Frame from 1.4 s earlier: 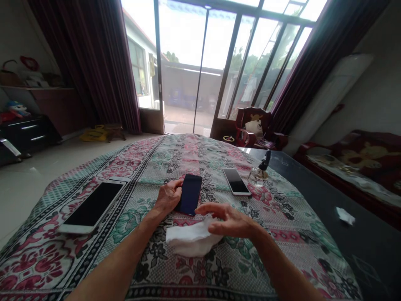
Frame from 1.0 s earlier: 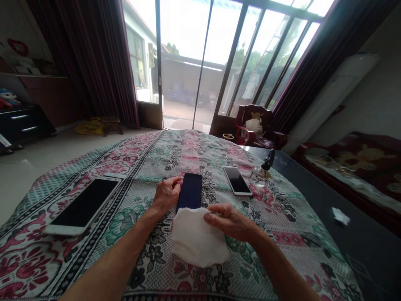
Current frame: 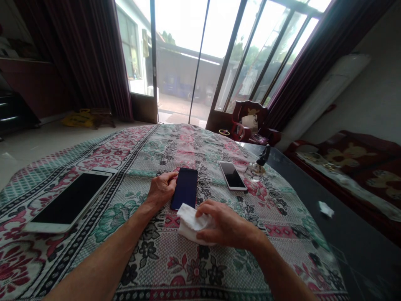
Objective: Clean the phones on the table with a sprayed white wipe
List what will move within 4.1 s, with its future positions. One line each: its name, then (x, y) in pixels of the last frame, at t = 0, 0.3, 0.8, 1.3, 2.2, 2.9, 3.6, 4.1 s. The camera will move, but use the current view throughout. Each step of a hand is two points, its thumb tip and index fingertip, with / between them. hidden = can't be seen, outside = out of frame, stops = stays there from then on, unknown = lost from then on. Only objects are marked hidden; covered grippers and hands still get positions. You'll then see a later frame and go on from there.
white wipe: (195, 224) (194, 224) (197, 192) (188, 173) (184, 174) (184, 179) (184, 188) (186, 184)
left hand: (174, 179)/(179, 174) (175, 179)/(179, 174) (177, 180)/(181, 174) (179, 183)/(183, 179) (179, 184)/(183, 180) (177, 188)/(183, 179) (176, 193)/(180, 178) (177, 192)/(181, 179)
right hand: (202, 237)/(198, 220) (201, 244)/(198, 227) (206, 196)/(193, 188) (192, 177)/(186, 172) (188, 177)/(183, 174) (189, 183)/(182, 178) (191, 193)/(181, 187) (191, 185)/(182, 183)

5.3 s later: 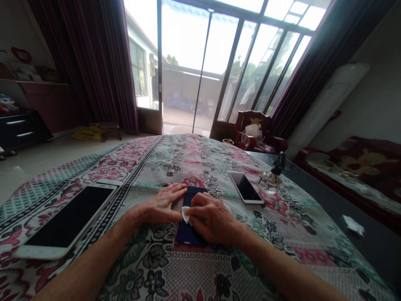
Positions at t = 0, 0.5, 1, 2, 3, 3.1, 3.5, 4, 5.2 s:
dark blue smartphone: (194, 215) (194, 215) (195, 215) (194, 215) (194, 216) (195, 215) (195, 215) (195, 214) (192, 206)
white wipe: (187, 214) (189, 194) (188, 192) (201, 189) (193, 193) (200, 192) (198, 190) (197, 193) (202, 191)
left hand: (180, 216)/(189, 190) (181, 218)/(186, 188) (182, 221)/(187, 187) (184, 219)/(188, 189) (184, 220)/(188, 189) (185, 220)/(188, 189) (184, 220)/(188, 189) (184, 220)/(188, 190) (179, 231)/(191, 192)
right hand: (192, 216)/(186, 216) (193, 197)/(188, 196) (191, 193)/(187, 194) (204, 191)/(199, 188) (198, 196)/(192, 195) (204, 195)/(197, 195) (201, 194)/(197, 195) (201, 196)/(194, 196) (206, 191)/(202, 194)

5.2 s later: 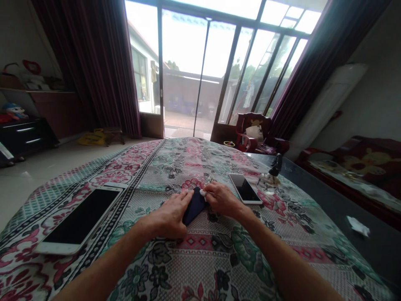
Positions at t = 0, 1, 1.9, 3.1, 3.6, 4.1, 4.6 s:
dark blue smartphone: (193, 207) (192, 200) (189, 198) (186, 201) (186, 202) (181, 200) (185, 201)
white wipe: (203, 192) (183, 224) (170, 225) (164, 217) (167, 215) (185, 220) (166, 212)
left hand: (181, 230)/(192, 193) (171, 197)/(183, 195) (184, 201)/(181, 197) (179, 187)/(179, 196) (181, 188)/(182, 196) (199, 195)/(200, 200) (184, 188)/(181, 196)
right hand: (207, 193)/(203, 195) (204, 208)/(189, 187) (202, 216)/(198, 188) (200, 218)/(197, 193) stops

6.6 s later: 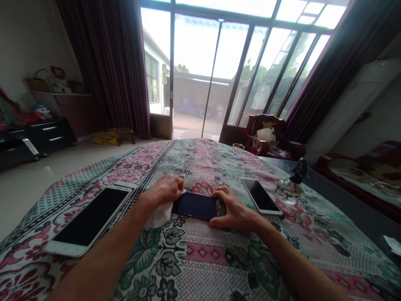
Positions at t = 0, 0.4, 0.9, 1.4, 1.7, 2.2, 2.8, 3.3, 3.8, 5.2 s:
white wipe: (160, 214) (169, 219) (177, 222) (178, 225) (185, 230) (181, 232) (179, 236) (179, 235) (170, 231) (182, 233)
left hand: (178, 191)/(182, 193) (189, 194)/(192, 198) (200, 198)/(201, 203) (204, 201)/(201, 209) (209, 204)/(207, 211) (210, 210)/(206, 219) (210, 215)/(212, 226) (208, 215)/(214, 226) (199, 214)/(203, 224) (188, 191)/(188, 195)
right hand: (212, 225)/(211, 199) (212, 225)/(211, 199) (212, 226)/(211, 199) (212, 226)/(210, 199) (215, 228)/(211, 200) (215, 229)/(210, 199) (219, 229)/(210, 199) (219, 230)/(210, 199) (219, 230)/(211, 198) (207, 222)/(209, 196)

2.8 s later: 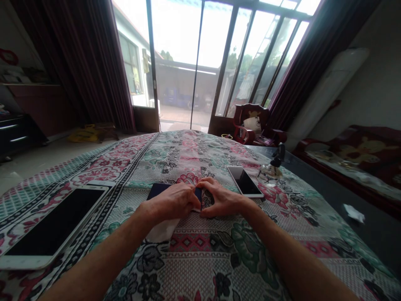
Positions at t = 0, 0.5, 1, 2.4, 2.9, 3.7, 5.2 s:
white wipe: (162, 229) (163, 229) (153, 226) (167, 226) (156, 212) (150, 214) (131, 232)
left hand: (195, 205)/(197, 216) (193, 206)/(199, 216) (184, 205)/(188, 215) (172, 184)/(172, 188) (160, 179)/(161, 183) (156, 183)/(157, 184) (156, 195)/(158, 198)
right hand: (204, 218)/(195, 190) (204, 218)/(195, 189) (204, 219)/(196, 188) (193, 212)/(194, 186) (194, 211)/(194, 186) (194, 211)/(194, 183) (189, 209)/(190, 186)

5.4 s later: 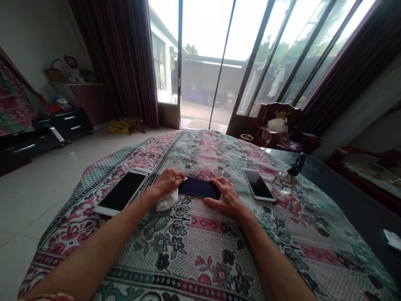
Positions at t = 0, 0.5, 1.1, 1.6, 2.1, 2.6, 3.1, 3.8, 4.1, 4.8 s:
white wipe: (167, 200) (161, 210) (163, 212) (161, 212) (160, 211) (157, 208) (160, 210) (155, 216) (152, 213) (157, 209)
left hand: (184, 178)/(186, 181) (183, 186)/(181, 192) (186, 192)/(188, 196) (185, 191)/(187, 195) (182, 191)/(184, 195) (178, 187)/(182, 190) (176, 185)/(179, 188) (174, 188)/(177, 192) (170, 186)/(171, 191) (177, 185)/(179, 189)

